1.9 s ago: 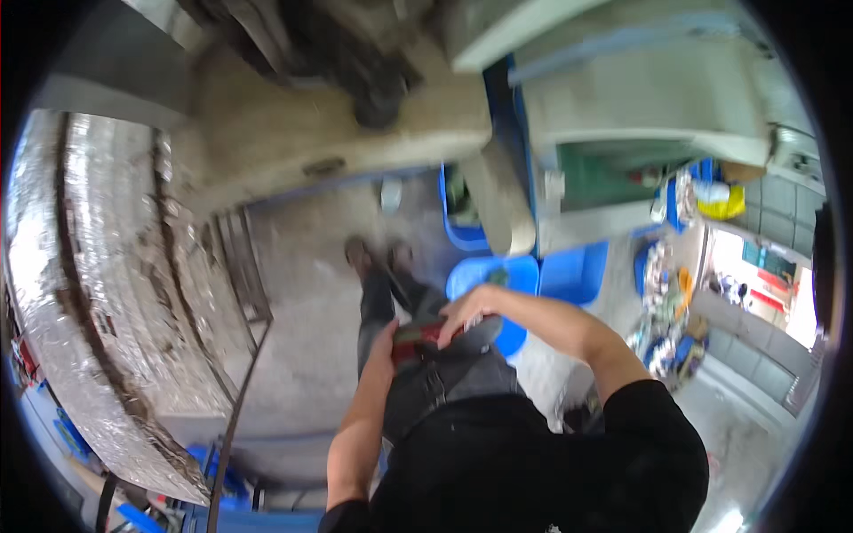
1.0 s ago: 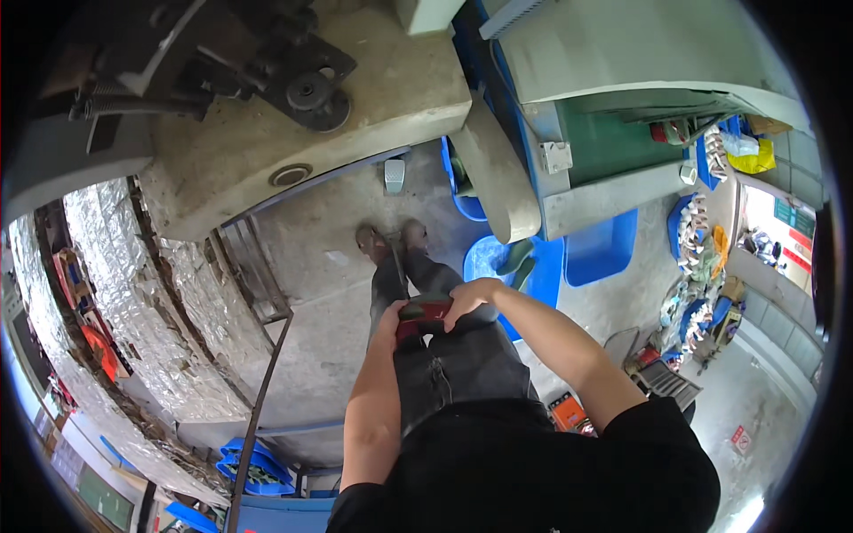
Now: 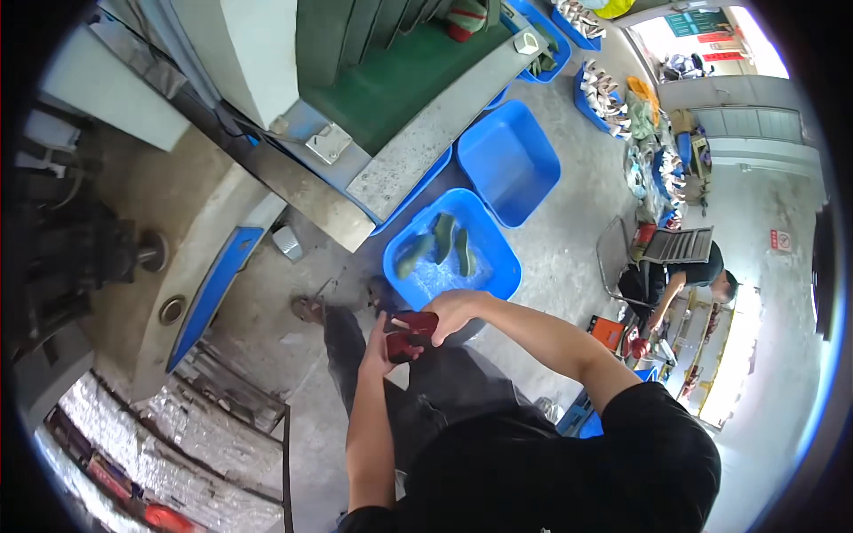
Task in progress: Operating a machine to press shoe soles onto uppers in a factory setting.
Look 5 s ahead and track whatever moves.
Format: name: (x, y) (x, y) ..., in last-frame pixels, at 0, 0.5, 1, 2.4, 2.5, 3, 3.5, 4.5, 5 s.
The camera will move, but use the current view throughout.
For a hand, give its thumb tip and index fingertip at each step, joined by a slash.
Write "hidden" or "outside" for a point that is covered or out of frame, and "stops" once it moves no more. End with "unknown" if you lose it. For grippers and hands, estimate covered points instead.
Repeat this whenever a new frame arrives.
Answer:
red heeled shoe with white trim: hidden hidden hidden hidden hidden (164, 527) (229, 499) (362, 377) (356, 356)
red heeled shoe with white trim: (464, 23) hidden hidden (245, 218) hidden hidden hidden hidden hidden
green plastic shoe last: hidden hidden hidden hidden hidden outside outside (348, 368) (344, 345)
green plastic shoe last: (468, 12) hidden hidden (214, 112) hidden hidden hidden hidden hidden
right hand: (438, 347)/(423, 330) outside/(131, 504) (199, 339)/(164, 331) (385, 256)/(326, 137) unknown

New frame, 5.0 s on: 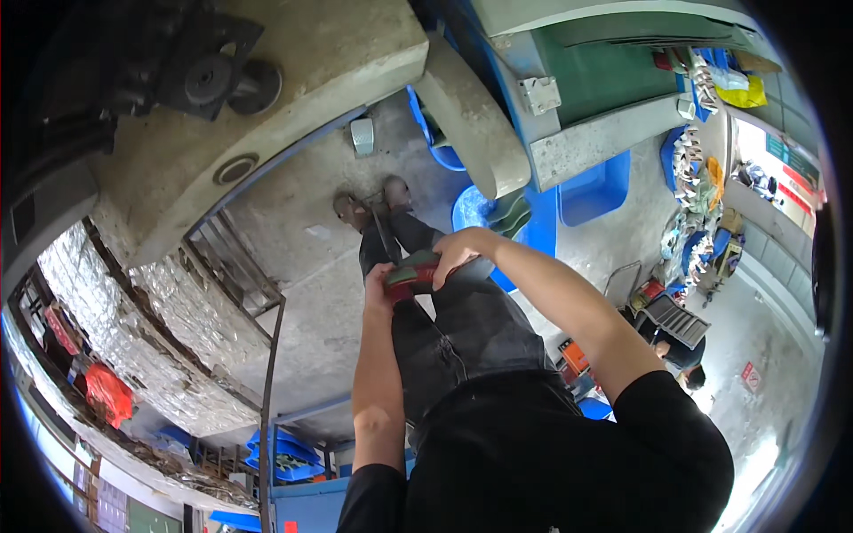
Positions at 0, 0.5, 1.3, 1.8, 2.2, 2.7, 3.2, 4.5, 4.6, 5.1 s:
red heeled shoe with white trim: (416, 278) (398, 296) (464, 263) (379, 424) hidden hidden hidden hidden hidden hidden
red heeled shoe with white trim: hidden hidden hidden hidden hidden hidden hidden (166, 444) (177, 437) outside
green plastic shoe last: (414, 264) (396, 279) (471, 234) hidden hidden hidden hidden hidden hidden hidden
green plastic shoe last: hidden hidden hidden hidden hidden hidden hidden (165, 525) (167, 515) outside
left hand: (387, 260)/(401, 261) (378, 275)/(391, 277) (456, 236)/(463, 251) (350, 463)/(345, 430) unknown
right hand: (439, 289)/(447, 270) (429, 307)/(441, 277) (483, 285)/(492, 272) (453, 446)/(428, 390) (344, 423)/(249, 371) (611, 154)/(603, 115) (670, 60)/(682, 63) unknown

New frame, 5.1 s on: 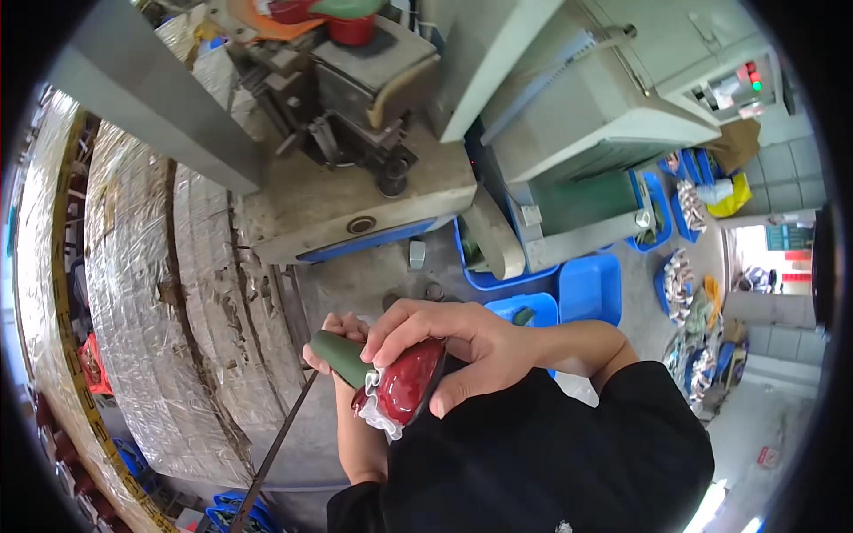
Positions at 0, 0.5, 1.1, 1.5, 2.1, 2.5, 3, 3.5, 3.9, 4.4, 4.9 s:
red heeled shoe with white trim: (403, 381) (441, 351) (453, 339) (452, 334) (438, 343) (436, 345) (478, 350) (493, 339) (71, 441) (37, 370) hidden
green plastic shoe last: (341, 357) (410, 343) (452, 335) (453, 330) (434, 340) (437, 338) (478, 339) hidden hidden hidden hidden
green plastic shoe last: (346, 5) (346, 5) (346, 5) (346, 5) (346, 5) (346, 5) (346, 5) (346, 5) (346, 5) (346, 5) (323, 7)
left hand: (320, 352)/(332, 338) (384, 349)/(404, 326) (431, 333)/(441, 335) (440, 326)/(446, 332) (423, 334)/(431, 342) (425, 330)/(435, 342) (473, 333)/(475, 345) (471, 332)/(480, 342) (112, 508)/(95, 484) (39, 370)/(42, 383) (240, 92)/(258, 59)
right hand: (437, 417)/(379, 362) (492, 319)/(475, 258) (468, 340)/(472, 337) (469, 339)/(476, 335) (458, 348)/(462, 342) (457, 353)/(464, 344) (492, 362)/(497, 357) (507, 353)/(498, 336) (469, 294)/(445, 235) (483, 245)/(475, 214) (556, 191)/(552, 184)

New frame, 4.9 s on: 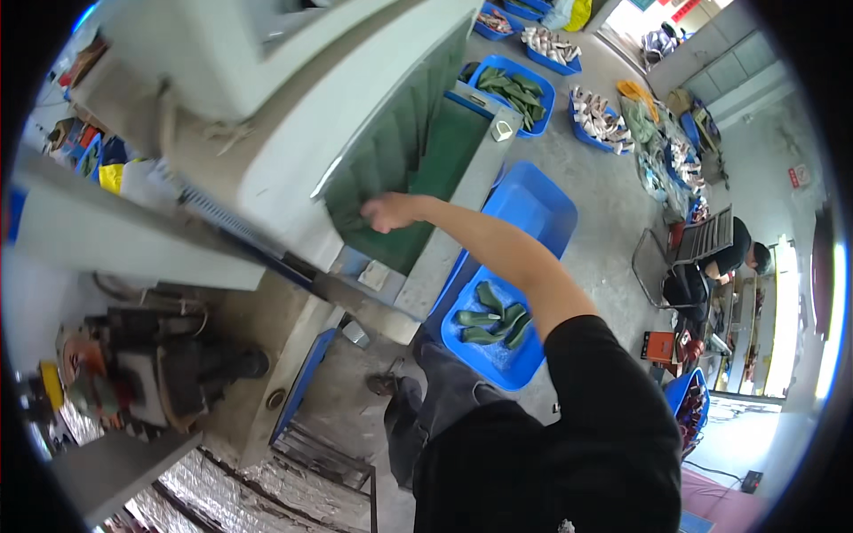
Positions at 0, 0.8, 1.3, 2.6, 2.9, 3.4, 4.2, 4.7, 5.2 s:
red heeled shoe with white trim: (91, 389) (94, 402) (128, 509) (279, 528) (415, 430) (420, 409) (410, 426) (432, 432) (456, 386)
red heeled shoe with white trim: hidden (412, 243) (94, 416) (98, 405) stops
green plastic shoe last: (92, 405) (86, 412) (149, 510) (281, 519) (413, 420) (418, 399) (409, 414) (429, 414) hidden
green plastic shoe last: hidden (441, 230) (92, 367) hidden hidden hidden hidden hidden hidden
left hand: outside/(124, 507) (90, 397)/(92, 399) outside/(143, 511) outside/(267, 523) (397, 424)/(408, 418) (400, 411)/(407, 406) (399, 418)/(413, 418) (420, 414)/(431, 414) (434, 377)/(455, 379)
right hand: (378, 224)/(371, 218) (469, 223)/(453, 217) (110, 403)/(97, 380) outside (424, 429)/(419, 408) (436, 405)/(431, 387) (424, 430)/(426, 411) (447, 436)/(450, 424) (481, 389)/(481, 376)

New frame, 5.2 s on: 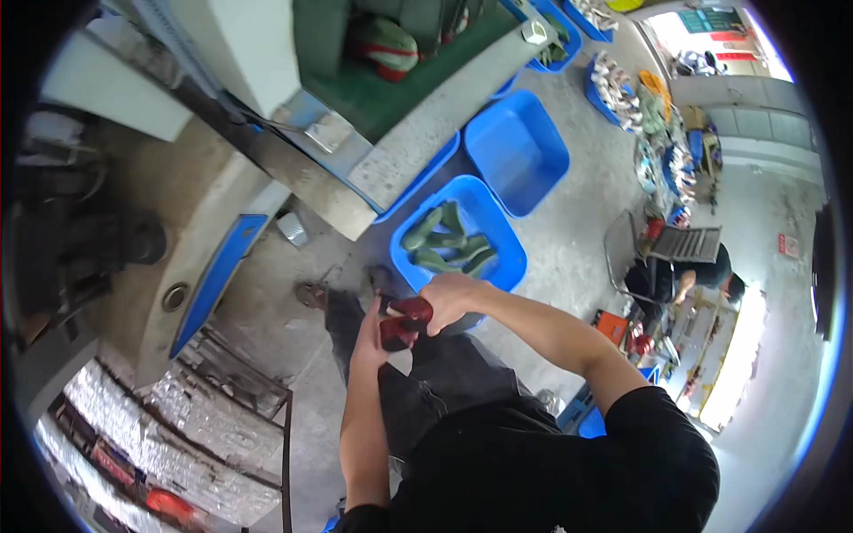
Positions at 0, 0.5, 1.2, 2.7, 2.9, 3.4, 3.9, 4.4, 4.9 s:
red heeled shoe with white trim: hidden hidden hidden hidden (117, 527) (129, 515) (150, 519) (264, 453) (374, 371)
green plastic shoe last: hidden hidden hidden hidden hidden outside (150, 525) (219, 464) (361, 359)
right hand: (438, 332)/(440, 313) outside/(120, 502) (299, 189)/(290, 150) unknown

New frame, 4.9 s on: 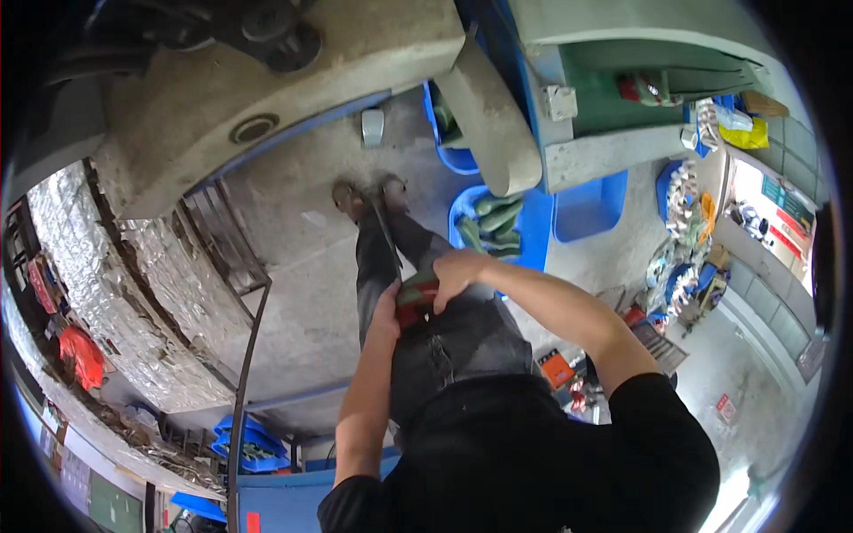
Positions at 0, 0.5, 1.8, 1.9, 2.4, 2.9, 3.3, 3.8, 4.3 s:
red heeled shoe with white trim: (416, 302) (412, 272) (466, 268) (473, 266) (460, 417) hidden hidden hidden hidden
red heeled shoe on a green last: (645, 88) (645, 88) (645, 88) (645, 88) hidden hidden hidden (650, 86) (688, 226)
green plastic shoe last: (416, 286) (414, 257) (484, 238) (500, 216) hidden hidden hidden hidden hidden
left hand: (398, 279)/(414, 282) (396, 250)/(407, 253) (475, 239)/(474, 259) (482, 236)/(480, 257) (376, 443)/(387, 398) unknown
right hand: (440, 313)/(452, 285) (441, 281)/(450, 260) (485, 294)/(493, 285) (493, 294)/(501, 282) (498, 435)/(481, 402) (269, 498)/(138, 446) (493, 233)/(493, 161) (638, 86)/(649, 84) (687, 260)/(666, 233)

